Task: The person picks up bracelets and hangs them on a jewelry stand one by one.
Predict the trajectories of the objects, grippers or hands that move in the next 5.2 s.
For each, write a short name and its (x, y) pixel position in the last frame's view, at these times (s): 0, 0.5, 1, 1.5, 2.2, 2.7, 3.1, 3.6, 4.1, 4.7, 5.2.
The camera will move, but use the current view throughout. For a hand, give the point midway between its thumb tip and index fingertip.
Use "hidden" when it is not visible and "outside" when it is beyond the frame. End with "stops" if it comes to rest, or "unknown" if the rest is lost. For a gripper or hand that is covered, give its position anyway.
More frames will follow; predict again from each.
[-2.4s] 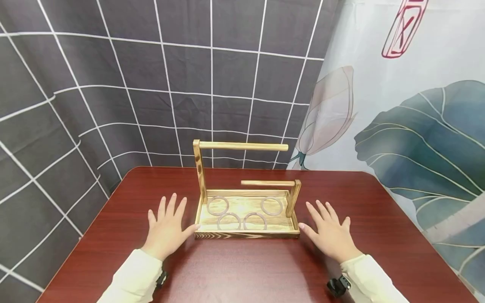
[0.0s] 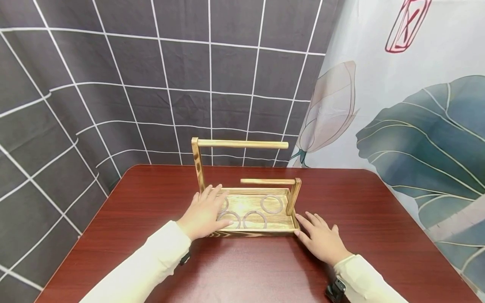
left hand: (232, 207) (241, 209) (248, 210) (251, 209) (255, 213) (256, 217) (257, 219) (258, 220) (257, 221) (255, 223) (253, 224)

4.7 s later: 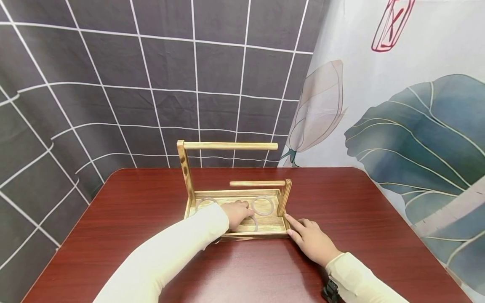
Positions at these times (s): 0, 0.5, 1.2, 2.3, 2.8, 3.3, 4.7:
pale lavender translucent bangle: (246, 223) (245, 224) (245, 223) (242, 222) (238, 221) (233, 219) (224, 209)
left hand: (246, 226) (244, 227) (243, 225) (242, 223) (240, 222) (235, 219) (228, 211)

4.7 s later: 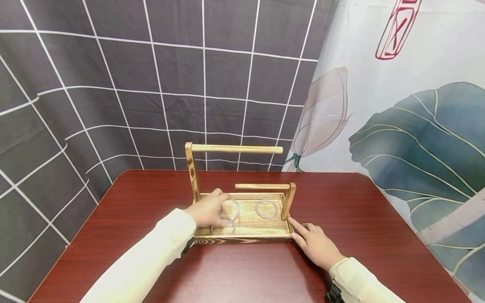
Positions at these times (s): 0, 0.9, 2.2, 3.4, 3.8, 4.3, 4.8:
pale lavender translucent bangle: (229, 210) (224, 206) (225, 199) (233, 194) (235, 193) (237, 191) (241, 190)
left hand: (233, 212) (224, 208) (228, 201) (236, 197) (238, 196) (240, 194) (244, 193)

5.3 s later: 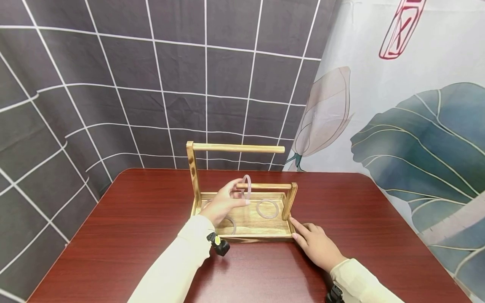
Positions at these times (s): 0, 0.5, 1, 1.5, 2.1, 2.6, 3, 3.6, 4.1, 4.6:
pale lavender translucent bangle: (247, 189) (250, 187) (253, 187) (260, 189) (268, 191) (272, 191) (275, 191) (279, 192) (282, 193) (284, 193)
left hand: (249, 190) (253, 190) (256, 191) (263, 192) (272, 198) (277, 200) (279, 200) (283, 198) (286, 200) (287, 199)

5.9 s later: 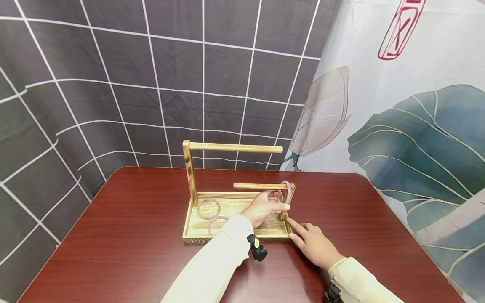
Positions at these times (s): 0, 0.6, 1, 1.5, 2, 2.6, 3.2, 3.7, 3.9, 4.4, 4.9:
left hand: (290, 200) (290, 200) (289, 201) (289, 202) (289, 202) (289, 202) (288, 202) (287, 202) (281, 201) (273, 200) (267, 199)

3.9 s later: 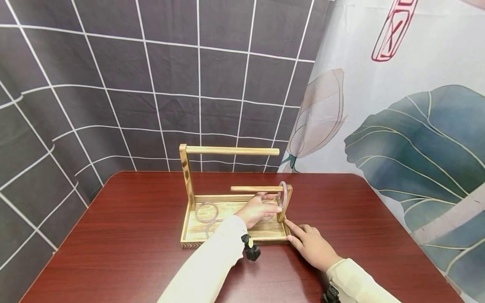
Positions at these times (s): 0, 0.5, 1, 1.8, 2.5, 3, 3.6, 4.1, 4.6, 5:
left hand: (279, 203) (271, 202) (265, 201) (259, 202) (251, 203) (245, 201) (241, 202) (239, 204) (238, 206) (235, 209)

